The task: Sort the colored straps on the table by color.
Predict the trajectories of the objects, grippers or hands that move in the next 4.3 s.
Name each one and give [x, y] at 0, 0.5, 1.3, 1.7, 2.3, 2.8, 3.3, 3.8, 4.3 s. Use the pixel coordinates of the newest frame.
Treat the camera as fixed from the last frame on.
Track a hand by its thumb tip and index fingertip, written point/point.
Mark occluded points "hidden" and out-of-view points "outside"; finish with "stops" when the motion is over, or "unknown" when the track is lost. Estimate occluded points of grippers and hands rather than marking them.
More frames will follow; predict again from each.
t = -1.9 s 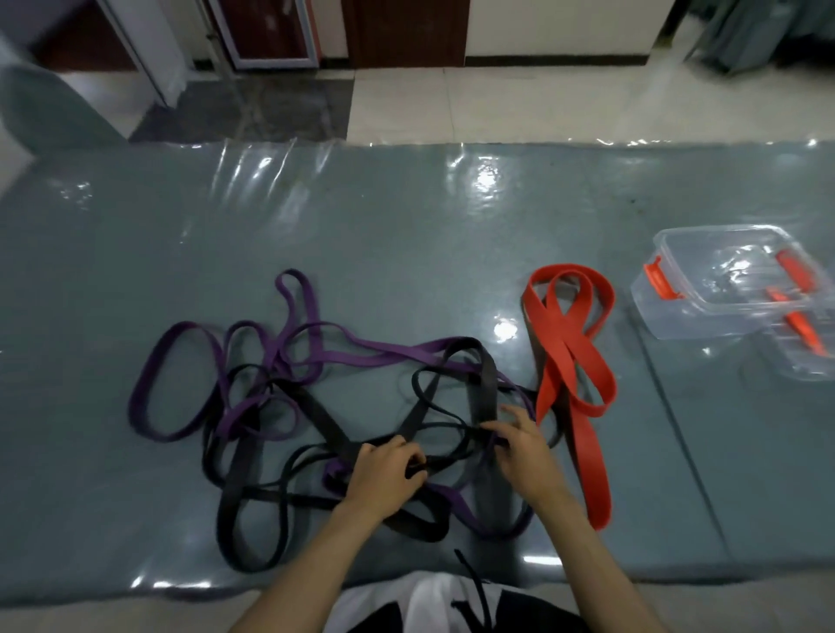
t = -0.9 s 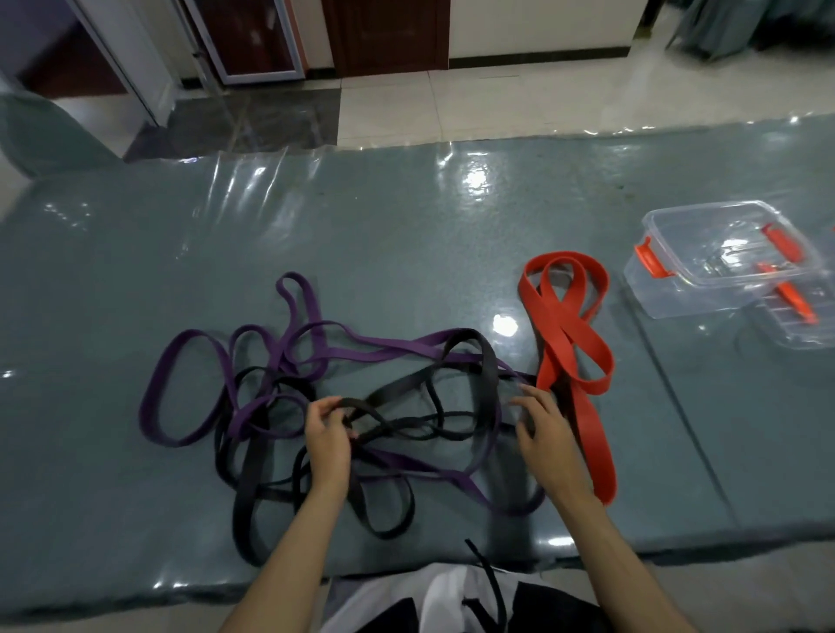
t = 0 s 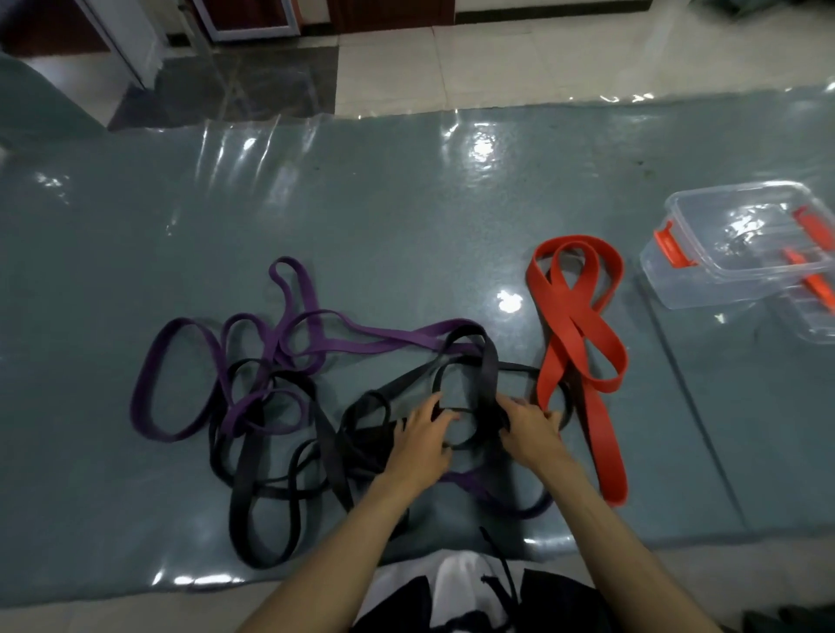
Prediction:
purple strap: [417, 342] [454, 356] [492, 395] [491, 387] [504, 371] [480, 370] [492, 329] [467, 262] [503, 224]
black straps: [365, 437] [348, 422] [341, 417] [334, 413] [332, 420] [340, 430] [340, 426] stops
left hand: [446, 447]/[456, 414] [385, 397]/[387, 375] [352, 361]/[377, 366] [317, 350]/[370, 366] [372, 380]/[367, 345] [399, 425]/[344, 401] [365, 426]/[333, 406] [440, 327]/[384, 258] [474, 207]/[530, 220]
right hand: [505, 432]/[493, 391] [509, 399]/[511, 391] [522, 391]/[521, 360] [536, 370]/[538, 358] [556, 329]/[562, 311] [498, 356]/[503, 337] [524, 292]/[536, 249] [489, 201]/[491, 144] [520, 125]/[513, 42]

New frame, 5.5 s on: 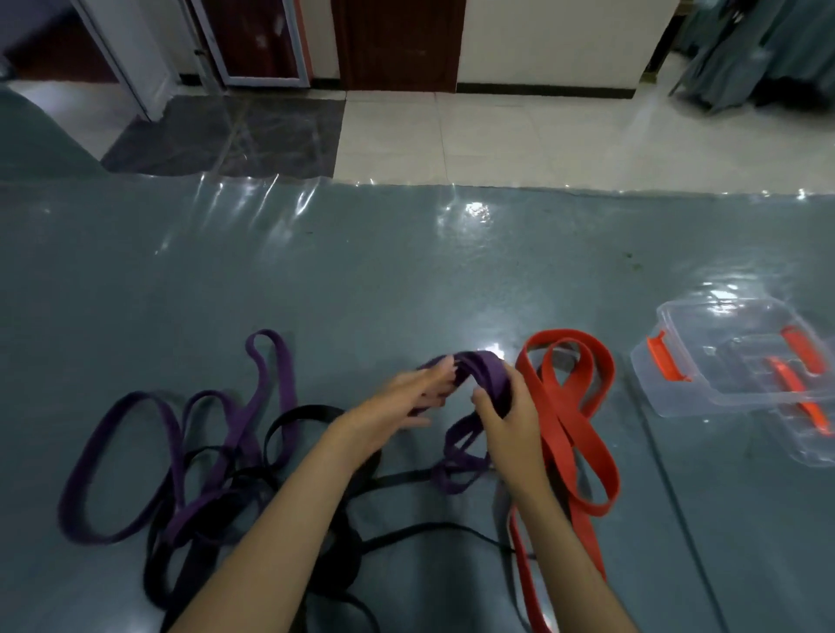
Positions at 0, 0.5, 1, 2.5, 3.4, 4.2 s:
purple strap: [470, 405] [483, 366] stops
black straps: [313, 529] [313, 529] [298, 545] [278, 561] [288, 548] [285, 544]
left hand: [452, 354]/[459, 375] [369, 442]/[374, 436] [365, 513]/[346, 470] [275, 584]/[267, 553] [197, 548]/[174, 486] [112, 615]/[150, 582]
right hand: [474, 390]/[482, 366] [469, 342]/[485, 315] [469, 447]/[473, 414] [310, 571]/[308, 560] [282, 606]/[305, 557] [293, 534]/[308, 521]

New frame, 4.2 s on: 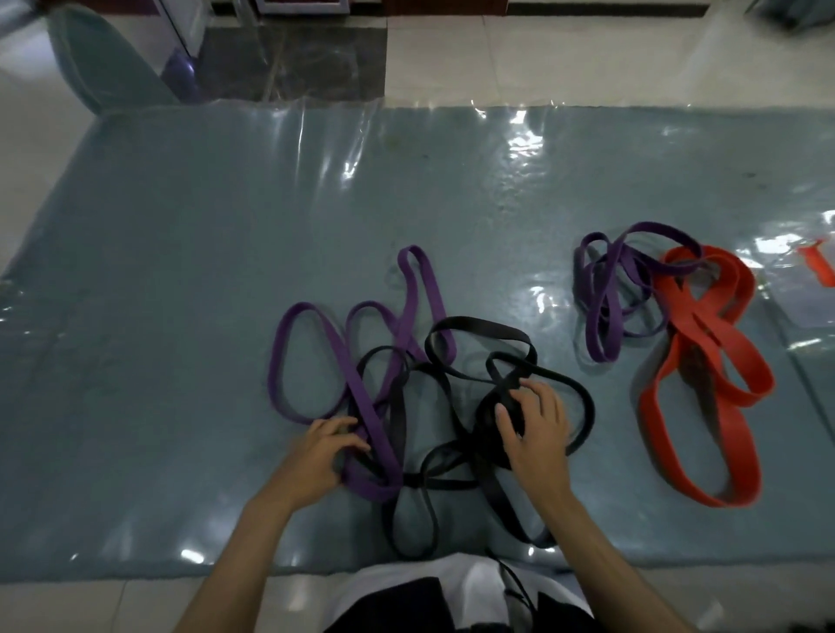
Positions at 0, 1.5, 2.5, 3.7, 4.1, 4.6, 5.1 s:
purple strap: [363, 365] [367, 349] [389, 338] [266, 280] [330, 371] [534, 346] [582, 318]
black straps: [476, 424] [481, 416] [491, 416] [469, 422] [477, 423] stops
left hand: [341, 474]/[365, 451] [376, 335]/[375, 337] [414, 345]/[400, 348] [288, 280]/[267, 253] [379, 385]/[364, 370] [582, 366]/[559, 349] [606, 297]/[593, 299]
right hand: [502, 409]/[508, 401] [418, 401]/[405, 372] [447, 422]/[437, 407] [465, 449]/[459, 434] [469, 442]/[462, 422] [555, 414]/[548, 390] [651, 368]/[642, 355]

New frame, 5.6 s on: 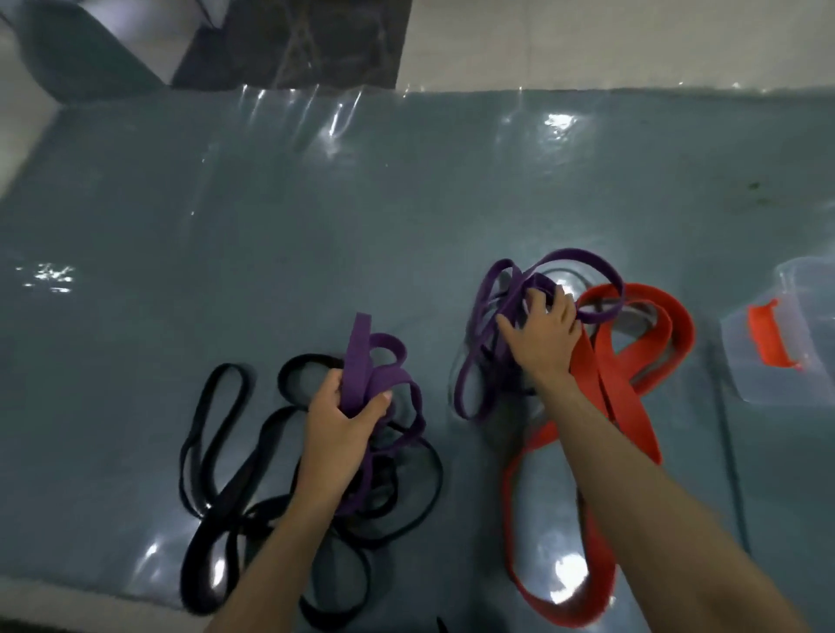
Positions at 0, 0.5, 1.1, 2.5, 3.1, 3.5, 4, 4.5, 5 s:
purple strap: [519, 320] [515, 320] [508, 345] outside outside outside outside outside outside
purple strap: [376, 392] [381, 387] [369, 398] outside outside outside [800, 520] [797, 528] [794, 516]
left hand: [387, 390]/[375, 383] [399, 380]/[389, 372] [371, 399]/[358, 387] outside outside outside outside outside outside/[813, 617]
right hand: [498, 317]/[533, 294] [495, 323]/[526, 289] [491, 352]/[500, 330] outside outside outside outside outside outside

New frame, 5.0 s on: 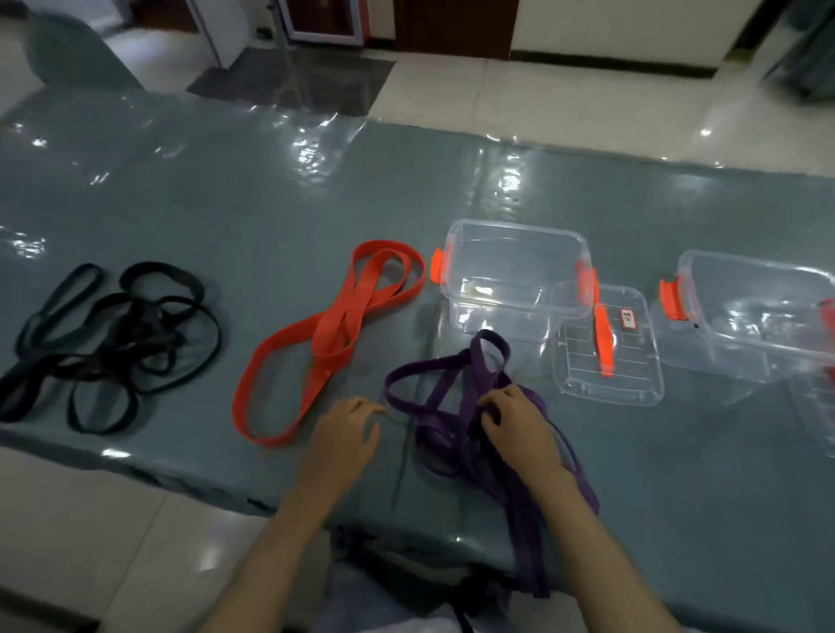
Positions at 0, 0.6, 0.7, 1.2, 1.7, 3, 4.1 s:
black straps: [117, 346] [117, 346] [117, 346] [117, 346] [117, 346] [138, 344] [127, 287]
left hand: [373, 424]/[380, 410] [293, 380]/[304, 369] [279, 373]/[290, 361] [155, 375]/[168, 367] [87, 346]/[79, 316] [106, 357]/[115, 332] [110, 273]/[83, 196]
right hand: [489, 412]/[483, 403] [384, 395]/[386, 385] [360, 386]/[362, 379] [252, 365]/[257, 360] [159, 355]/[167, 348] [160, 352]/[157, 309] [139, 298]/[153, 280]

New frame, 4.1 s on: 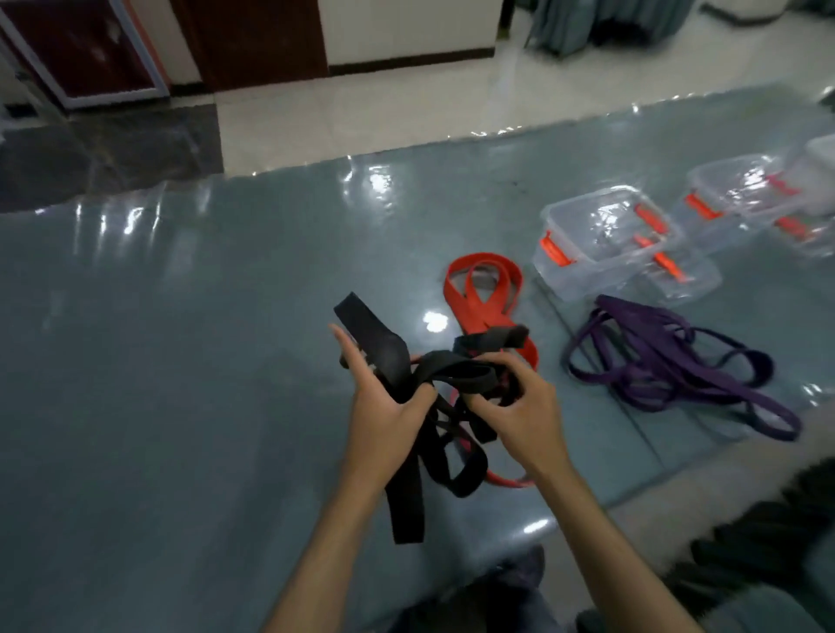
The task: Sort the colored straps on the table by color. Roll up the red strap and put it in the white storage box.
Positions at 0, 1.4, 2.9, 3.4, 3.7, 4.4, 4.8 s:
black straps: [431, 392] outside [764, 300] [779, 299] stops
red strap: [485, 320] [485, 320] [485, 320] [485, 320] [485, 320] [494, 342] [486, 345]
left hand: [428, 382]/[339, 317] outside [794, 289]/[760, 281] [731, 330]/[709, 322] [656, 370]/[638, 357] [545, 352]/[486, 334] [527, 364]/[487, 364]
right hand: [466, 391]/[472, 364] outside outside [768, 318]/[746, 312] [724, 340]/[703, 337] [663, 376]/[645, 370] [651, 388]/[634, 378]

